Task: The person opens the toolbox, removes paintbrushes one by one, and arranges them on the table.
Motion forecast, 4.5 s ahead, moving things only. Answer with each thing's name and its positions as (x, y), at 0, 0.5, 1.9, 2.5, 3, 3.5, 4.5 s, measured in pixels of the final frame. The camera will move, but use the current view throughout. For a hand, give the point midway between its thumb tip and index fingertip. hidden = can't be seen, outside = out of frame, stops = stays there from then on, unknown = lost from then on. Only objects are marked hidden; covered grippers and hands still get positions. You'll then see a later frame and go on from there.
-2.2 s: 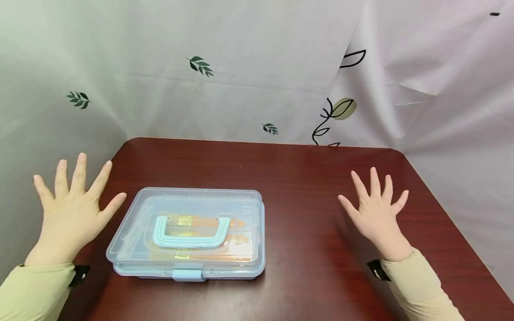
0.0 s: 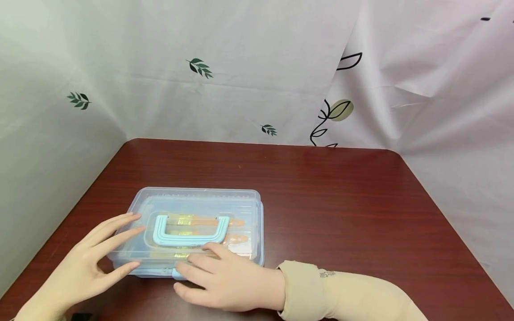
right hand: (179, 290) (171, 290) (184, 293) (183, 291) (180, 292) (172, 296) (168, 285)

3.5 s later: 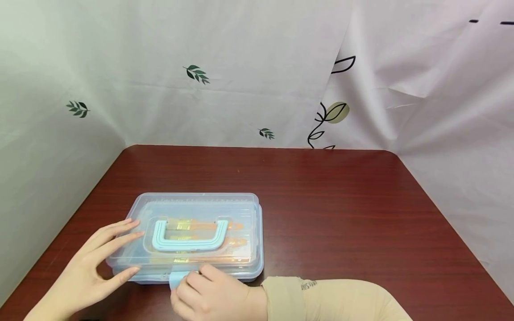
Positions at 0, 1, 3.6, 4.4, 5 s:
right hand: (172, 301) (167, 289) (182, 315) (214, 269) (236, 254)

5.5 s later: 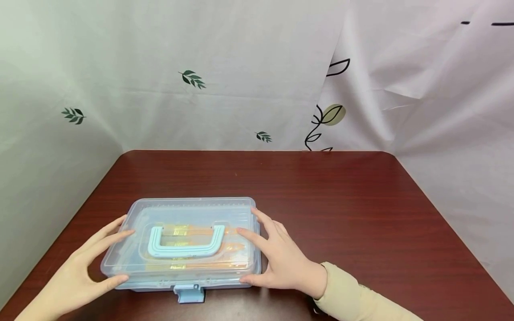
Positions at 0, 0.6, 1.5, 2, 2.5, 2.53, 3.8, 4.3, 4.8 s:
blue plastic toolbox with clear lid: (184, 244) (184, 243) (183, 241) (182, 240) (182, 239) (182, 239) (185, 230) (186, 228) (187, 223)
left hand: (123, 259) (123, 257) (123, 237) (120, 235) (117, 247) (117, 247) (112, 210) (118, 190) (125, 170)
right hand: (233, 259) (231, 255) (234, 254) (236, 247) (239, 236) (239, 235) (238, 196) (236, 179) (234, 165)

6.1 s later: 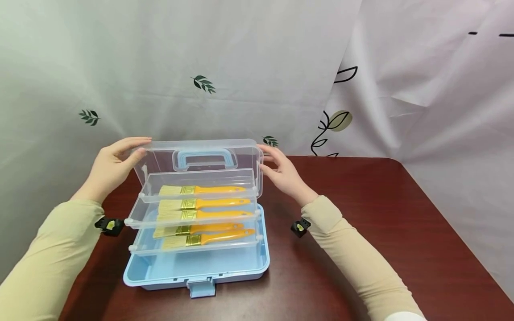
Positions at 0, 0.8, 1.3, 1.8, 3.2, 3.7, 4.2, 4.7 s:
left hand: (140, 146) (132, 164) (130, 157) (101, 147) (108, 161) (108, 165) (100, 161) (102, 153)
right hand: (253, 156) (253, 157) (254, 159) (255, 156) (270, 162) (271, 167) (272, 167) (274, 163)

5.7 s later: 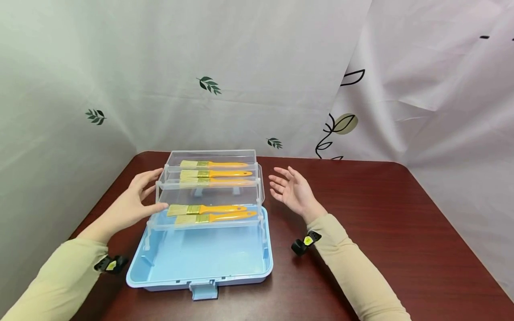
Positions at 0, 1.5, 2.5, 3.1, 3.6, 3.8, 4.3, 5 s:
left hand: (158, 187) (153, 203) stops
right hand: (276, 166) (263, 140) (217, 152) (221, 159) (221, 161) stops

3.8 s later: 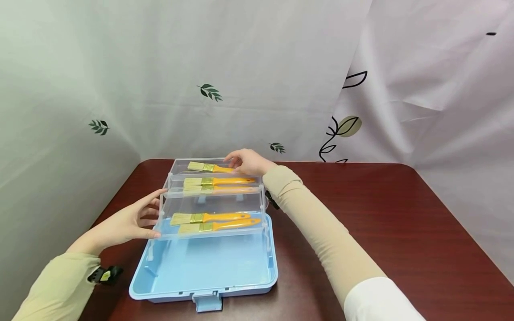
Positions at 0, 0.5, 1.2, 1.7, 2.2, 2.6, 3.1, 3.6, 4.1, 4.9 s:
paintbrush with orange handle: (219, 169) (219, 168) (218, 168) (217, 154) (226, 142) (235, 152) (256, 168) (273, 183) (294, 187) (310, 191)
right hand: (223, 167) (223, 168) (224, 170) (224, 161) (225, 149) (234, 157) (255, 174) (271, 189) (292, 191) (309, 195)

